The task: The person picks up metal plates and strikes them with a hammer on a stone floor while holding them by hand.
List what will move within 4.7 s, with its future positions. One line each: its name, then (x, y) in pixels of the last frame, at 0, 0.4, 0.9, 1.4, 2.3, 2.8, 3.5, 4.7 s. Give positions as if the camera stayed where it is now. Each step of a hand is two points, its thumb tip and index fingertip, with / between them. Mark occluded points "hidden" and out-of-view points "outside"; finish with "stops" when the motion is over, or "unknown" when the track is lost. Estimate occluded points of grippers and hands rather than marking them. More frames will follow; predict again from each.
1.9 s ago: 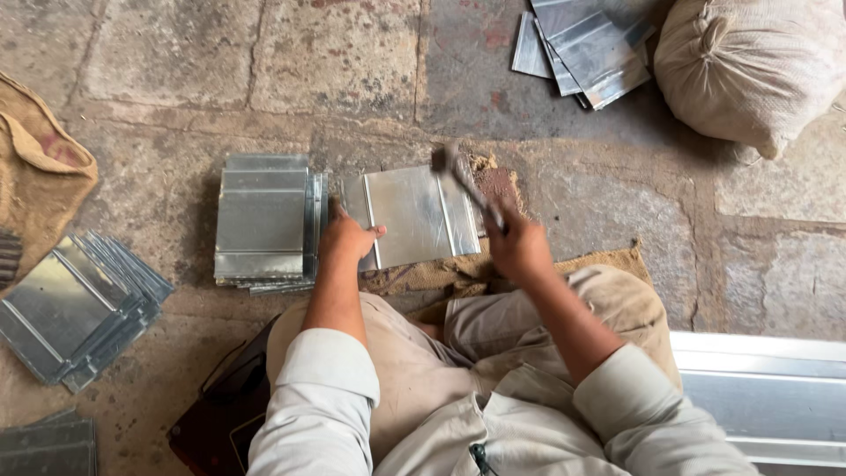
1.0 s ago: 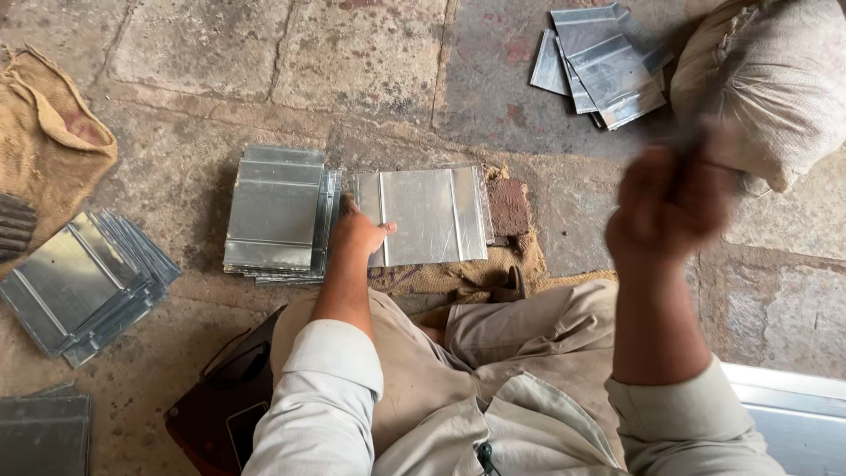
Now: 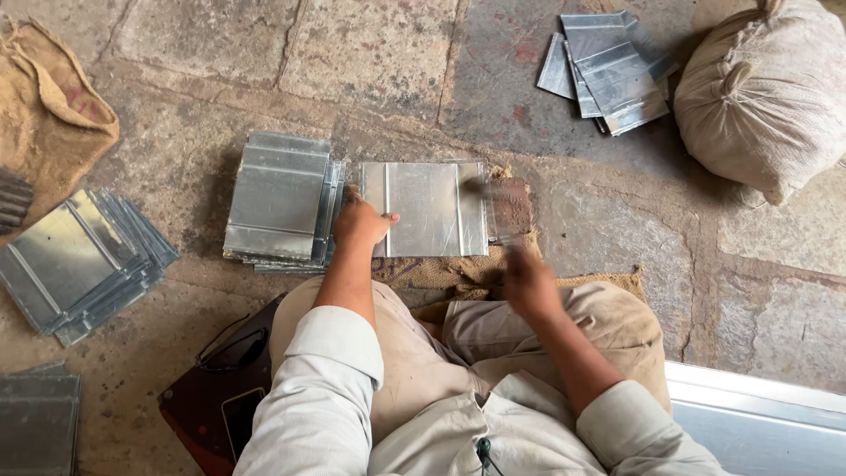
ribbed metal plate: (422, 209) (421, 208) (418, 204) (417, 202) (413, 200) (411, 197) (403, 191) (401, 192)
ball-peen hammer: (502, 212) (723, 112) (502, 186) (509, 212) (498, 207) (551, 219) (553, 216) (737, 207)
left hand: (399, 218)/(348, 195) (398, 215)/(344, 197) (395, 213)/(342, 194) (391, 213)/(337, 197) (385, 207)/(338, 198) (382, 204)/(340, 196) (373, 199)/(329, 193) (371, 196)/(327, 189)
right hand: (522, 252)/(520, 246) (646, 190)/(662, 173) (523, 232)/(538, 213) (533, 251)/(527, 246) (515, 255)/(520, 238) (540, 249)/(541, 228) (526, 250)/(526, 243) (633, 235)/(658, 215)

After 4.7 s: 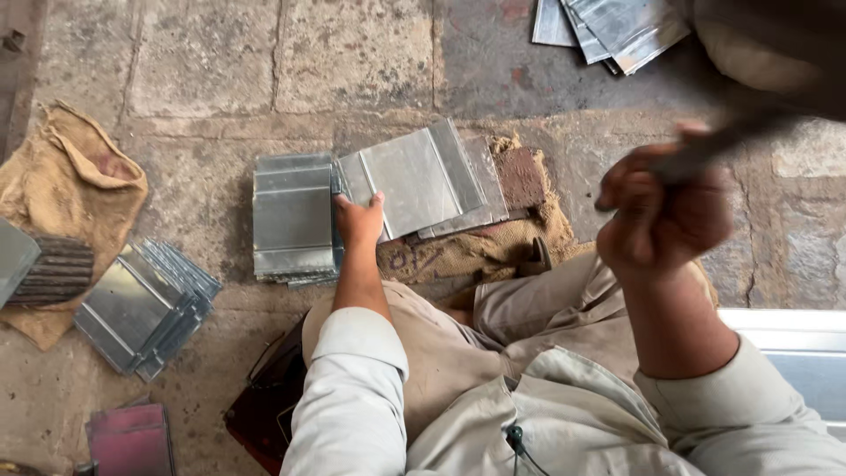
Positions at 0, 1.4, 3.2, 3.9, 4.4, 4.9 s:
ribbed metal plate: (408, 181) (399, 182) (393, 178) (383, 189) (392, 165) (399, 185)
ball-peen hammer: (740, 132) (490, 216) (523, 220) (523, 220) (513, 219) (504, 218)
left hand: (379, 192)/(336, 194) (370, 195)/(340, 200) (353, 193)/(332, 191) (341, 194)/(331, 183) (353, 192)/(334, 187) (372, 225)/(363, 219)
right hand: (628, 186)/(650, 159) (514, 256)/(519, 233) unknown

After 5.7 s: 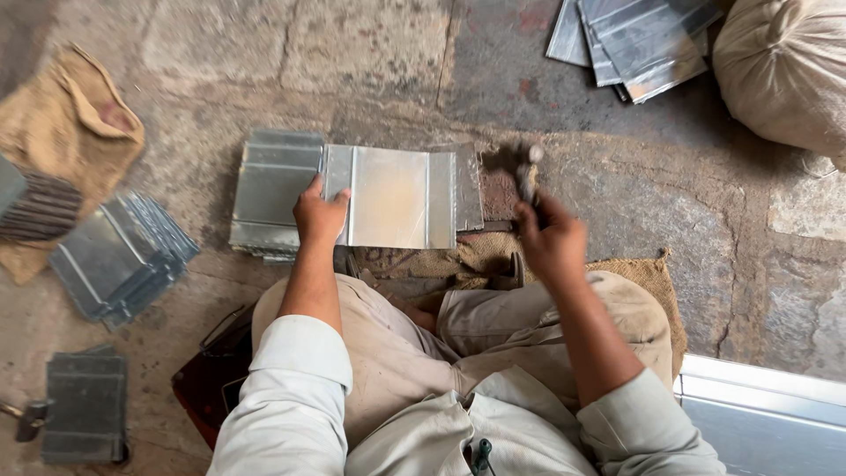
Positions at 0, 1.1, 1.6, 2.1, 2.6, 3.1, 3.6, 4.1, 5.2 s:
ribbed metal plate: (389, 197) (397, 194) (399, 192) (397, 189) (395, 186) (392, 185) (391, 181) (388, 189) (417, 190)
ball-peen hammer: (525, 181) (498, 158) (507, 163) (492, 168) (483, 182) (477, 192) (479, 194) (480, 208) (536, 193)
left hand: (345, 191)/(318, 173) (361, 189)/(328, 172) (362, 188)/(331, 170) (356, 187)/(328, 172) (351, 186)/(324, 170) (345, 185)/(319, 168) (339, 185)/(318, 168) (336, 186)/(316, 171) (369, 192)/(343, 187)
right hand: (522, 205)/(526, 196) (496, 183)/(502, 168) (500, 185)/(506, 173) (488, 189)/(496, 186) (482, 201)/(492, 188) (479, 204)/(491, 188) (482, 210)/(490, 196) (488, 221)/(494, 210) (534, 200)/(544, 216)

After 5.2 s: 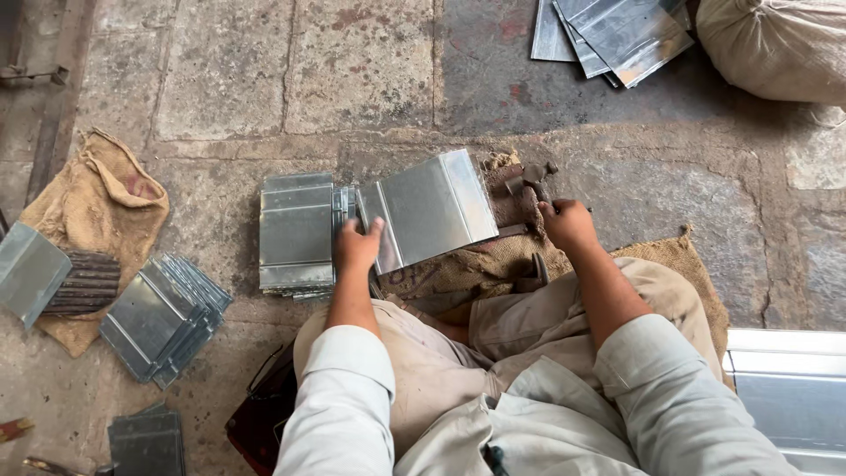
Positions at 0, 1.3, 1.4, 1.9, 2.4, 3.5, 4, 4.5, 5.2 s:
ribbed metal plate: (423, 210) (434, 210) (436, 215) (435, 213) (439, 208) (439, 206) (435, 206) (440, 197) (437, 199)
ball-peen hammer: (541, 193) (484, 128) (559, 54) (470, 139) (508, 148) (588, 41) (476, 157) (511, 149) (487, 178)
left hand: (377, 219)/(351, 219) (415, 228)/(362, 199) (419, 224)/(360, 190) (415, 227)/(360, 198) (420, 224)/(363, 195) (418, 223)/(360, 198) (417, 218)/(354, 191) (415, 218)/(366, 196) (414, 216)/(362, 191)
right hand: (540, 201)/(552, 215) (497, 154)/(509, 163) (537, 97)/(537, 112) (478, 157)/(494, 164) (507, 170)/(512, 172) (568, 101)/(572, 122) (489, 184)/(505, 195) (507, 173)/(500, 177) (492, 193)/(506, 196)

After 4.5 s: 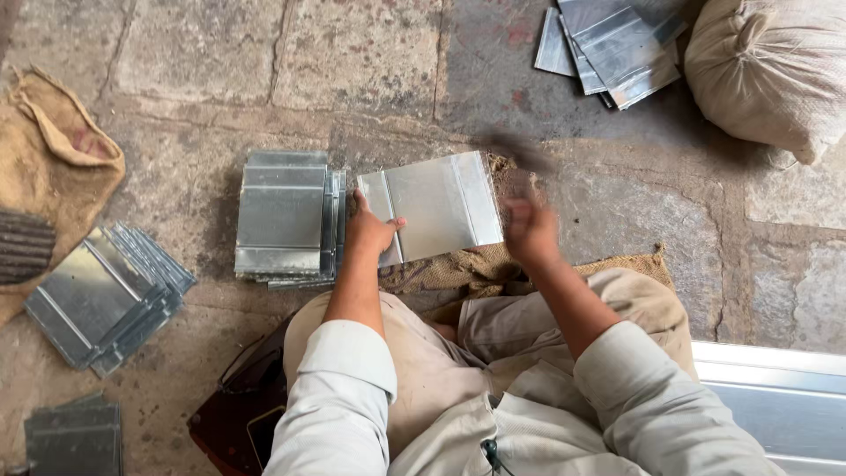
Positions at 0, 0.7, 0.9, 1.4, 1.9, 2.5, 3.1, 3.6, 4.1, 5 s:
ball-peen hammer: (520, 172) (491, 196) (513, 149) (488, 206) (690, 212) (741, 152) (663, 107) (507, 178) (519, 220) (517, 186)
right hand: (513, 195)/(503, 197) (495, 212)/(506, 216) (524, 190)/(535, 208) (503, 215)/(510, 222) (620, 243)/(594, 218) (664, 203)/(633, 191) (627, 179)/(611, 181) (520, 221)/(526, 239) (527, 242)/(535, 248) (533, 229)/(535, 243)

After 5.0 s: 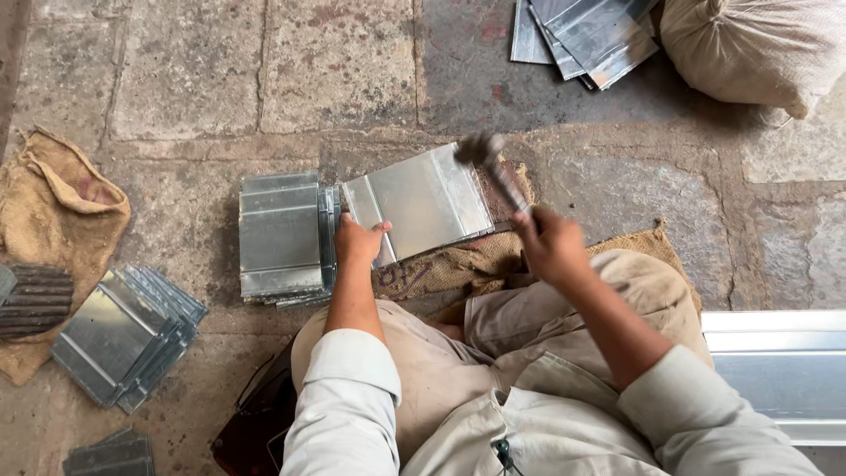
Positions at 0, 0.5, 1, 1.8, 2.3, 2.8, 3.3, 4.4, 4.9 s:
ribbed metal plate: (412, 204) (411, 204) (412, 204) (410, 201) (406, 200) (398, 191) (391, 208) (404, 223) (408, 213)
ball-peen hammer: (500, 178) (488, 221) (729, 257) (571, 238) (573, 219) (516, 217) (527, 232) (462, 173) (522, 224)
left hand: (390, 225)/(350, 219) (389, 223)/(348, 220) (386, 221)/(345, 219) (379, 216)/(343, 217) (374, 212)/(339, 215) (362, 208)/(333, 207) (340, 219)/(338, 207) (384, 259)/(326, 229) (362, 231)/(356, 230)
right hand: (521, 218)/(526, 231) (508, 245)/(516, 251) (618, 260)/(601, 244) (536, 260)/(531, 261) (542, 261)/(540, 261) (524, 243)/(527, 261) (510, 246)/(516, 257) (484, 204)/(489, 200) (520, 251)/(523, 259)

